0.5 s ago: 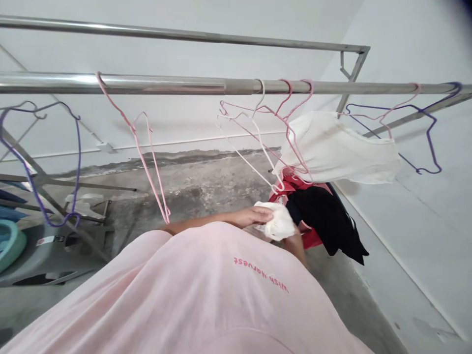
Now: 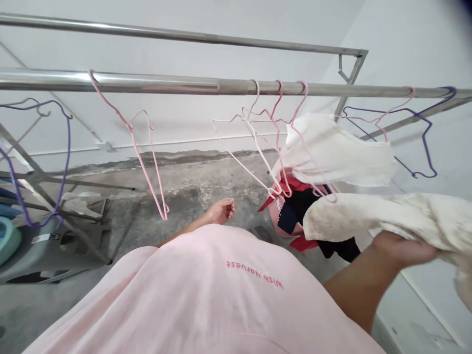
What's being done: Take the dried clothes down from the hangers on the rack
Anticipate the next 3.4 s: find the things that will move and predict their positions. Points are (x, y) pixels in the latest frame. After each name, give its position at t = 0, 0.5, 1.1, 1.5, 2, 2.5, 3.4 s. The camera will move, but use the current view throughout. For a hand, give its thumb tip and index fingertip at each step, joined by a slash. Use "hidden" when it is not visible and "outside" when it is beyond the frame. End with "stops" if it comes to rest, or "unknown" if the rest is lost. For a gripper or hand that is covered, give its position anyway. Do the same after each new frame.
cream lace garment: (398, 218) (337, 210) (354, 206) stops
white shorts: (336, 152) (336, 152) (317, 155) (284, 176) (271, 178) (278, 175) (280, 179)
light pink hanger: (379, 126) (379, 126) (338, 118) (295, 133) (294, 131) (296, 132) (307, 146)
left hand: (237, 201)/(232, 206) (233, 202)/(231, 207) (229, 203)/(226, 209) (228, 203)/(225, 208) (230, 203)/(225, 208) (225, 203)/(224, 208) (234, 206)/(232, 211)
right hand: (434, 218)/(411, 195) (354, 175)/(365, 173) (337, 156)/(337, 152) (306, 169)/(307, 166) (310, 163)/(317, 144) (300, 163)/(305, 166) (306, 206)/(313, 213)

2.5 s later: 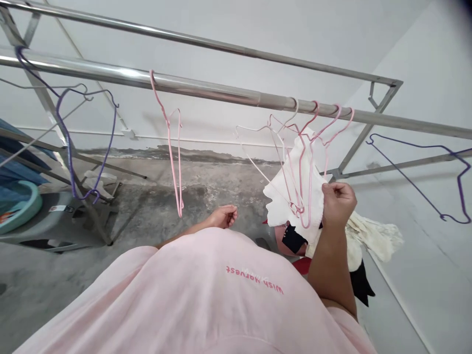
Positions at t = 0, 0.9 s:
light pink hanger: (324, 152) (333, 168)
left hand: (237, 208)/(235, 213) (245, 214)/(243, 218)
right hand: (322, 184)/(326, 188) (322, 229)/(328, 238)

